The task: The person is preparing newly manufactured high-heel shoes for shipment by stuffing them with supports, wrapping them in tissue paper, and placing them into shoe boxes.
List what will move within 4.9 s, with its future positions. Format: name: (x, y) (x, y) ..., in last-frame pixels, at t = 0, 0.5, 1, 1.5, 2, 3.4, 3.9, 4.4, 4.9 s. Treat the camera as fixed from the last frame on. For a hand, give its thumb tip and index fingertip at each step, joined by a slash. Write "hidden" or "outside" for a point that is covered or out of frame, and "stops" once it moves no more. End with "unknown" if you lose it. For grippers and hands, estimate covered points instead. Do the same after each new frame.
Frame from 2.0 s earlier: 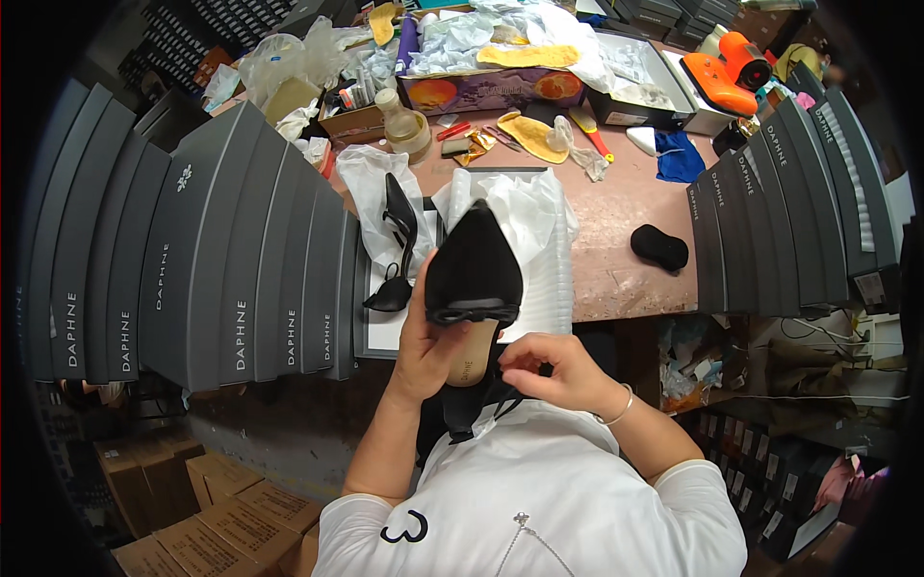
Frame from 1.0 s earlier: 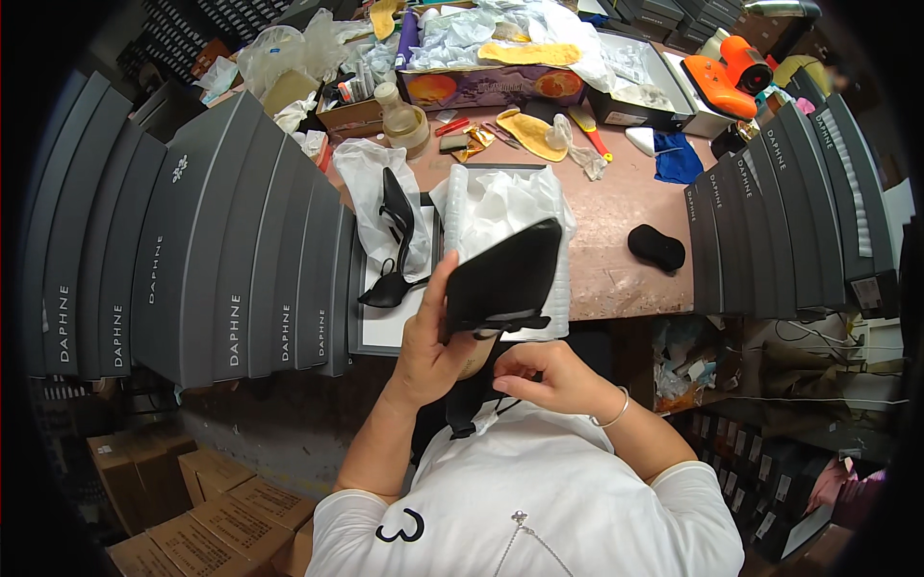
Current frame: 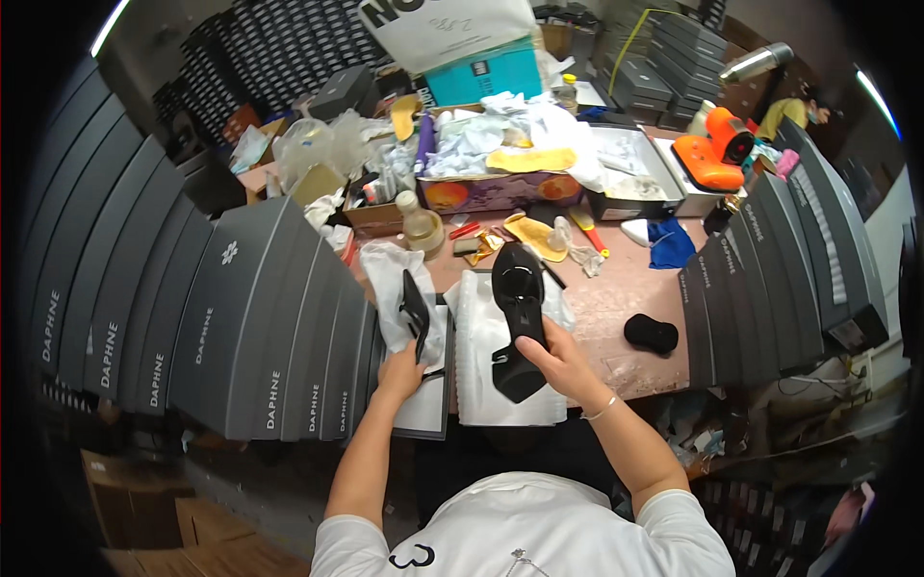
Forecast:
black pointed high-heel shoe: (518, 320) (513, 338) (526, 342) (514, 395) (509, 393) (497, 424) (541, 368) (496, 401) (500, 390)
black pointed high-heel shoe: (414, 317) (420, 359) (410, 339) (456, 412) (453, 412) (413, 397) (412, 313) stops
left hand: (426, 363)/(414, 346) (420, 381)/(432, 362) (407, 364)/(415, 341) (419, 363)/(471, 383) (414, 371)/(470, 391) (437, 426)/(448, 401) (463, 391)/(442, 352) (411, 424)/(431, 411) (411, 407)/(429, 392)
right hand: (517, 344)/(514, 331) (523, 357)/(508, 336) (544, 340)/(519, 332) (527, 369)/(497, 380) (525, 376)/(492, 380) (504, 433)/(502, 420) (555, 382)/(545, 350) (553, 372)/(510, 370) (533, 386)/(508, 380)

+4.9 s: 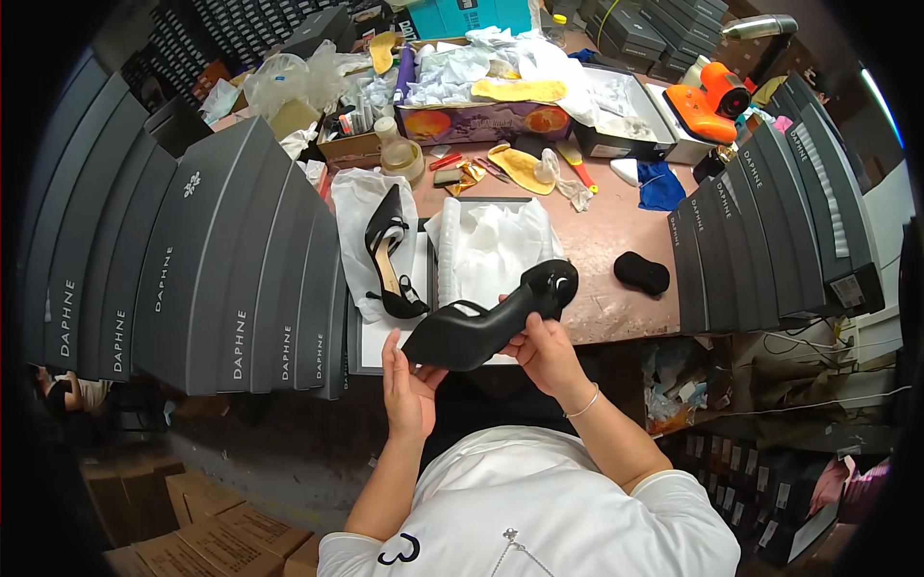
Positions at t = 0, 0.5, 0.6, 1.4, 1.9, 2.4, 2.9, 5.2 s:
black pointed high-heel shoe: (488, 326) (393, 329) (406, 323) (644, 304) (543, 324) (556, 328) (599, 289) hidden
black pointed high-heel shoe: (390, 254) (390, 254) (390, 254) (390, 254) (390, 254) (390, 254) (390, 254) (455, 312)
white tissue shoe bag: (495, 248) (495, 248) (495, 248) (539, 159) (480, 256) (499, 253) (607, 280) (591, 275)
white tissue shoe bag: (370, 228) (370, 228) (370, 228) (370, 228) (370, 228) (370, 228) (370, 228) (478, 274)
left hand: (392, 349)/(410, 331) (355, 324)/(402, 302) (366, 316)/(406, 293) (527, 163)/(511, 161) (487, 332)/(499, 281) (516, 314)/(532, 289) (578, 396)/(612, 381) (449, 308)/(467, 300)
right hand: (526, 320)/(497, 314) (481, 442)/(460, 366) (474, 437)/(454, 373) (740, 383)/(680, 358) (620, 324)/(578, 323) (624, 332)/(579, 323) (627, 308)/(601, 285) (516, 422)/(498, 387)

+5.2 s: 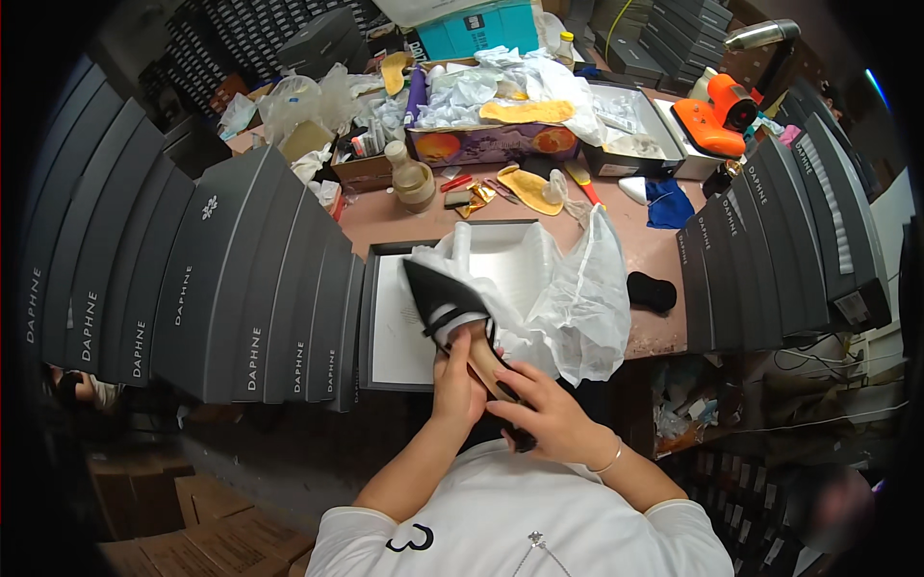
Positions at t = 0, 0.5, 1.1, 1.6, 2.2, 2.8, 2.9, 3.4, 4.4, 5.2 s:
black pointed high-heel shoe: (462, 332) (453, 359) (475, 321) (559, 352) (559, 330) (537, 307) (538, 290) (527, 245) (486, 299) hidden
white tissue shoe bag: (585, 300) (585, 300) (585, 300) (585, 300) (585, 300) (585, 300) (585, 300) (585, 300) (585, 300) (653, 264)
white tissue shoe bag: (484, 296) (485, 307) (452, 269) (505, 259) (507, 294) (556, 298) (548, 298) (535, 233) (485, 299) (485, 278)
white ribbed foam sheet: (534, 281) (534, 281) (534, 281) (534, 281) (534, 281) (534, 281) (534, 281) (534, 281) (464, 316) (521, 308)
left hand: (454, 328)/(472, 321) (460, 347)/(480, 356) (476, 315)/(488, 320) (479, 322)/(497, 300) (492, 319)/(520, 286) (620, 437)/(653, 420) (555, 422)/(508, 371) (509, 324)/(482, 284) (485, 373)/(488, 365) (520, 335)/(507, 319)
right hand: (516, 439)/(498, 405) (473, 444)/(483, 433) (505, 434)/(478, 398) (638, 366)/(581, 347) (632, 335)/(594, 328) (571, 322)/(539, 296) (560, 341)/(531, 306) (586, 302)/(561, 272) (502, 362)/(507, 342) (639, 214)/(636, 199)

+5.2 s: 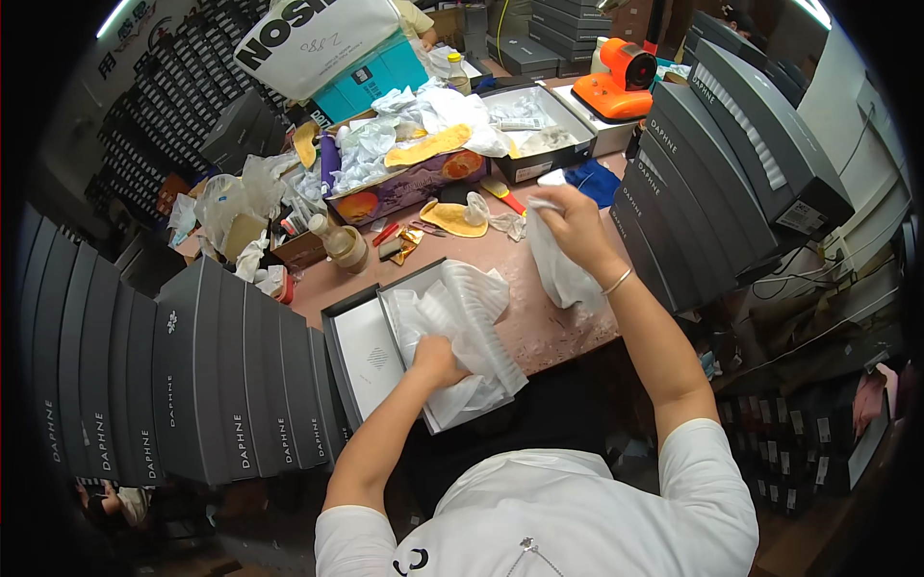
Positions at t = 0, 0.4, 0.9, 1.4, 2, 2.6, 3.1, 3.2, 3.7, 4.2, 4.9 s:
white tissue shoe bag: (560, 260) (412, 366) (437, 333) (443, 328) (435, 332) hidden hidden hidden hidden hidden hidden
gray shoe box base: (448, 349) (448, 349) (448, 349) (448, 349) (448, 349) (448, 349) (448, 349) (448, 349) (443, 358) (844, 133) (772, 96)
gray DAPHNE box lid: (367, 361) (367, 361) (367, 361) (367, 361) (367, 361) (369, 367) (438, 324) (475, 333) (446, 346) (843, 78) (777, 59)
white ribbed foam sheet: (469, 335) (477, 322) (477, 322) (477, 322) (493, 321) (438, 335) hidden hidden hidden hidden hidden
black oval sponge: (593, 277) (593, 277) (593, 277) (560, 253) (489, 231) stops
left hand: (478, 360)/(463, 348) (416, 375)/(423, 352) (433, 329)/(401, 318) (499, 370)/(443, 342) (477, 359)/(445, 330) (425, 395)/(415, 387) (417, 413)/(419, 384) (442, 398)/(422, 372) (409, 369)/(430, 354) (842, 75)/(769, 57) (830, 164)/(774, 103)
right hand: (541, 213)/(534, 201) (432, 504)/(406, 497) (452, 376)/(455, 334) (574, 271)/(566, 238) (501, 269)/(494, 274) (444, 371)/(436, 320) (473, 327)/(490, 278) (490, 325)/(511, 284) (468, 347)/(481, 307) unknown

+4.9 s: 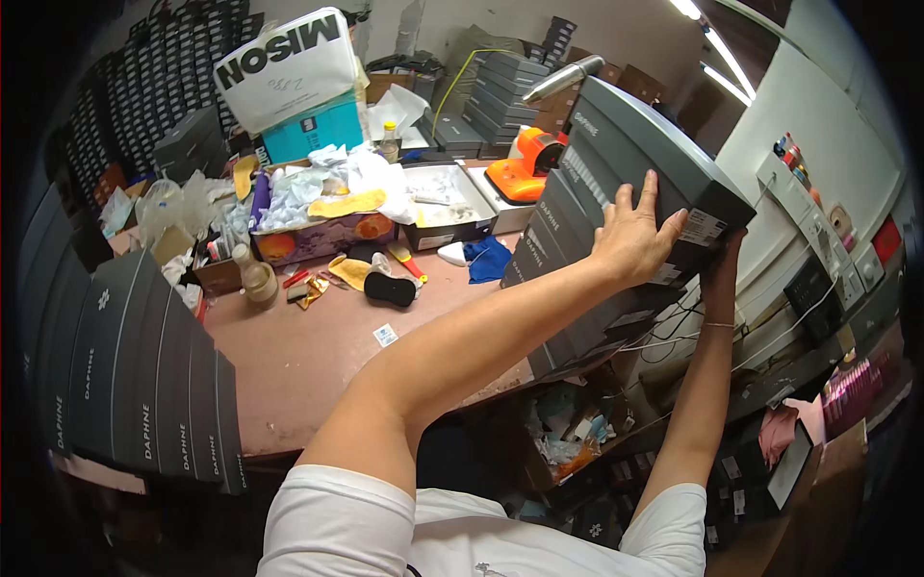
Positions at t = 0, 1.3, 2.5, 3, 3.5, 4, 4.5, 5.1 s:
gray shoe box base: (653, 180) (600, 168) stops
gray DAPHNE box lid: (664, 149) (621, 153) stops
gray shoe box base: (163, 375) (365, 401) (343, 380) stops
gray DAPHNE box lid: (113, 361) (356, 387) (254, 394) stops
white ribbed foam sheet: hidden hidden (306, 401) (340, 364) stops
black pointed high-heel shoe: hidden hidden (340, 373) (330, 385) (319, 395) (321, 398) (352, 329) (314, 418)
white tissue shoe bag: hidden hidden (342, 367) (328, 379) (317, 388) (285, 438) (279, 362) (256, 356)
white toe support insert: hidden hidden hidden hidden hidden hidden (374, 335) (308, 398)
left hand: (692, 226)/(649, 184) (326, 414)/(329, 412) (293, 404)/(289, 395) (348, 438)/(305, 401) (286, 417)/(293, 408) (244, 394)/(268, 388) (253, 395)/(247, 380) (285, 399)/(329, 400)
right hand: (747, 230)/(722, 209) (394, 390)/(400, 397) (353, 433)/(363, 426) (341, 402)/(329, 407) (311, 393)/(311, 381) (348, 401)/(340, 371) (397, 347)/(405, 353) (323, 399)/(312, 371)

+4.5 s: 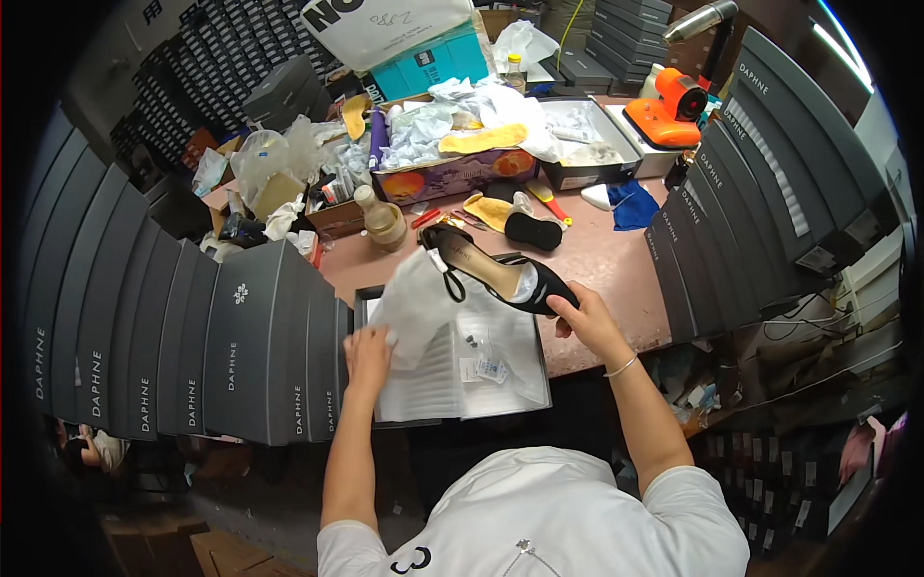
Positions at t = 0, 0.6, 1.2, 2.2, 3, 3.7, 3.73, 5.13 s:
black pointed high-heel shoe: (498, 276) (452, 374) (456, 397) (436, 374) (434, 382) (439, 400) stops
white toe support insert: (524, 284) (450, 354) hidden (470, 325) stops
left hand: (379, 345)/(373, 329) (420, 353)/(469, 354) (411, 384)/(453, 370) (399, 369)/(439, 360) (390, 380)/(417, 355) (400, 341)/(396, 322) stops
right hand: (552, 300)/(557, 306) (468, 356)/(459, 326) (448, 383)/(424, 344) (450, 376)/(442, 358) (393, 374)/(419, 378) (435, 431)/(425, 404) (444, 439)/(428, 406) (453, 412)/(445, 407)

